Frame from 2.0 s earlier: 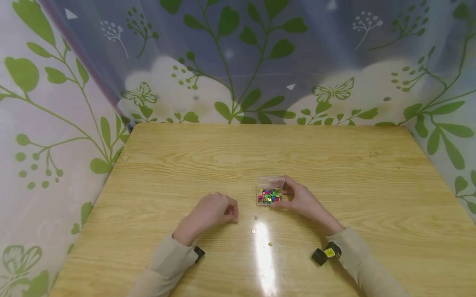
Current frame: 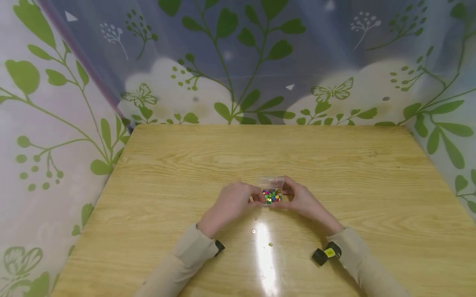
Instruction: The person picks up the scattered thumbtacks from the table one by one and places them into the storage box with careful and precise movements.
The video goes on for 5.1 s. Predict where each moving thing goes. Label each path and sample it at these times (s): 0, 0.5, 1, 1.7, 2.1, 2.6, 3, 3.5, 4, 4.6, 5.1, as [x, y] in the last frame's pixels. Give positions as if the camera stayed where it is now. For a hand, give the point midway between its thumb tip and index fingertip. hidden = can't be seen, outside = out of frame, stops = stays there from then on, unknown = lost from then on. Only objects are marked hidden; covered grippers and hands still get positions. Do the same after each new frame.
pinkish metallic thumbtack: [256, 219] [256, 219] [265, 194] hidden hidden hidden hidden hidden hidden hidden hidden
shiny gold thumbtack: [254, 231] [254, 231] [254, 231] [254, 231] [254, 231] [254, 223] [255, 216] [256, 208] [270, 190] hidden hidden
left hand: [262, 201] [255, 214] [264, 194] [268, 184] [264, 199] [255, 231] [253, 226] [254, 207] [269, 187] [272, 197] [271, 241]

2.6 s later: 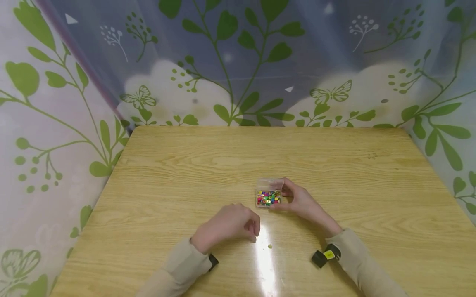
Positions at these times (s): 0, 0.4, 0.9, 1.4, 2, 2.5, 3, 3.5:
shiny gold thumbtack: [254, 225] [254, 218] [255, 210] [269, 191] hidden hidden hidden hidden
yellow-green thumbtack: [270, 246] [270, 246] [270, 246] [270, 246] [270, 246] [270, 245] [270, 245] [270, 202]
left hand: [255, 233] [252, 228] [254, 209] [269, 189] [271, 199] [270, 243] [269, 236] [269, 201]

